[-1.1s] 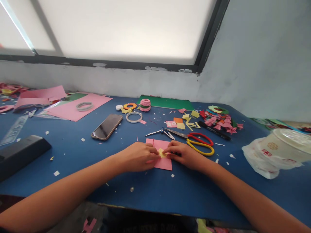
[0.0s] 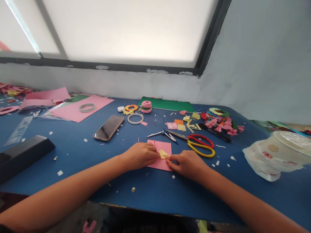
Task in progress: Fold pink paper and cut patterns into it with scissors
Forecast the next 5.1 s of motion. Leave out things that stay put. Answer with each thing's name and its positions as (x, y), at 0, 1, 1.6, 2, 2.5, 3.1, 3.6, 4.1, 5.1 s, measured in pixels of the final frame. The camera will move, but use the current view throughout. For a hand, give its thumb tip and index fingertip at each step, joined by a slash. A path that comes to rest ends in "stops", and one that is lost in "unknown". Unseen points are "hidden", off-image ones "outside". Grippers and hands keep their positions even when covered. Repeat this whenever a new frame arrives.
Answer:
left hand: (157, 159)/(160, 160) (157, 162)/(156, 164) (160, 159)/(158, 160) (160, 159)/(157, 161) (160, 155)/(156, 157) (161, 154)/(158, 150) (157, 152)/(159, 153) (159, 159)/(157, 162) (165, 154)/(160, 149)
right hand: (168, 160)/(167, 161) (170, 160)/(170, 159) (166, 159)/(164, 158) (166, 159)/(166, 160) (166, 155)/(170, 158) (163, 153)/(168, 156) (169, 155)/(164, 156) (169, 156)/(166, 157) (167, 151)/(167, 153)

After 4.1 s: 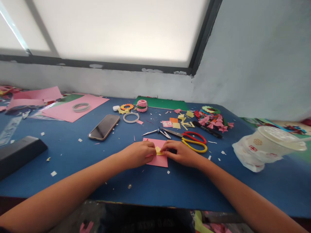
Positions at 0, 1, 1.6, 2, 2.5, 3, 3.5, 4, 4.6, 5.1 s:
small yellow paper piece: (158, 151) (161, 150) (159, 145) (156, 155) (157, 158) (157, 159) (158, 158) (158, 159) (158, 158) (157, 152)
left hand: (154, 156)/(153, 160) (160, 151)/(155, 147) (159, 146)/(157, 145) (152, 154)/(152, 157) (151, 155)/(154, 159) (152, 157)/(153, 157) (154, 158)/(154, 154) (149, 158)/(151, 164) (156, 159)/(155, 157) (157, 153)/(156, 153)
right hand: (164, 153)/(161, 154) (162, 149)/(162, 150) (160, 146)/(158, 149) (163, 155)/(160, 158) (165, 155)/(160, 159) (166, 157)/(162, 159) (165, 159)/(160, 156) (165, 162)/(161, 160) (164, 158)/(159, 156) (160, 151)/(160, 152)

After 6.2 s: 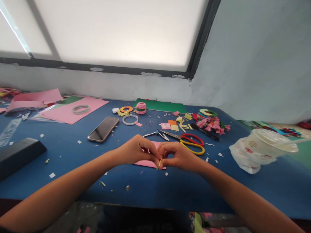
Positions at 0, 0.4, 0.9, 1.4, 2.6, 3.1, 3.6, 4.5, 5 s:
small yellow paper piece: (160, 163) (159, 166) (162, 146) (160, 143) (163, 145) (155, 141) (148, 136) stops
left hand: (160, 165)/(161, 161) (159, 167)/(162, 166) (161, 148)/(158, 146) (159, 145)/(162, 145) (163, 148)/(165, 146) (157, 145)/(161, 141) (157, 186)/(161, 183) (164, 152)/(169, 143) (163, 154)/(163, 155)
right hand: (157, 166)/(161, 163) (157, 168)/(168, 157) (162, 149)/(158, 149) (161, 146)/(158, 149) (165, 147)/(163, 150) (161, 139)/(158, 136) (169, 154)/(164, 149) (170, 157)/(167, 145) (162, 160)/(162, 152)

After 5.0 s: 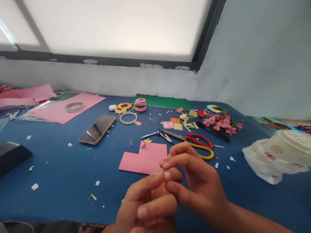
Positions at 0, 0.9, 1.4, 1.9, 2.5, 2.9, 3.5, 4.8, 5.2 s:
left hand: (166, 173)/(166, 180) (157, 174)/(145, 206) (164, 167)/(174, 175) (165, 172)/(172, 179) (168, 185)/(166, 179) (169, 186)/(164, 179) (156, 182)/(155, 178) (161, 190)/(153, 199) (155, 183)/(150, 187)
right hand: (165, 183)/(165, 171) (163, 176)/(162, 172) (169, 179)/(166, 177) (178, 180)/(170, 177) (177, 192)/(166, 183) (181, 193)/(166, 185) (172, 192)/(172, 197) unknown

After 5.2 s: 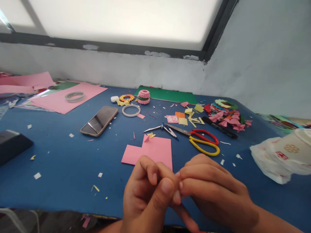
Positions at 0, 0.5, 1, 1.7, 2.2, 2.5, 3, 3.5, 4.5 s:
left hand: (164, 180)/(159, 185) (164, 179)/(160, 186) (168, 178)/(161, 181) (170, 229)/(165, 208) (170, 210)/(161, 207) (170, 211)/(162, 208) (174, 214)/(159, 208) (176, 219)/(158, 212) (177, 213)/(145, 211)
right hand: (186, 187)/(179, 192) (186, 189)/(178, 193) (186, 185)/(176, 190) (196, 182)/(176, 167) (194, 184)/(180, 171) (189, 176)/(180, 169) (166, 192)/(162, 175) (163, 193)/(160, 176) (198, 139)/(198, 136)

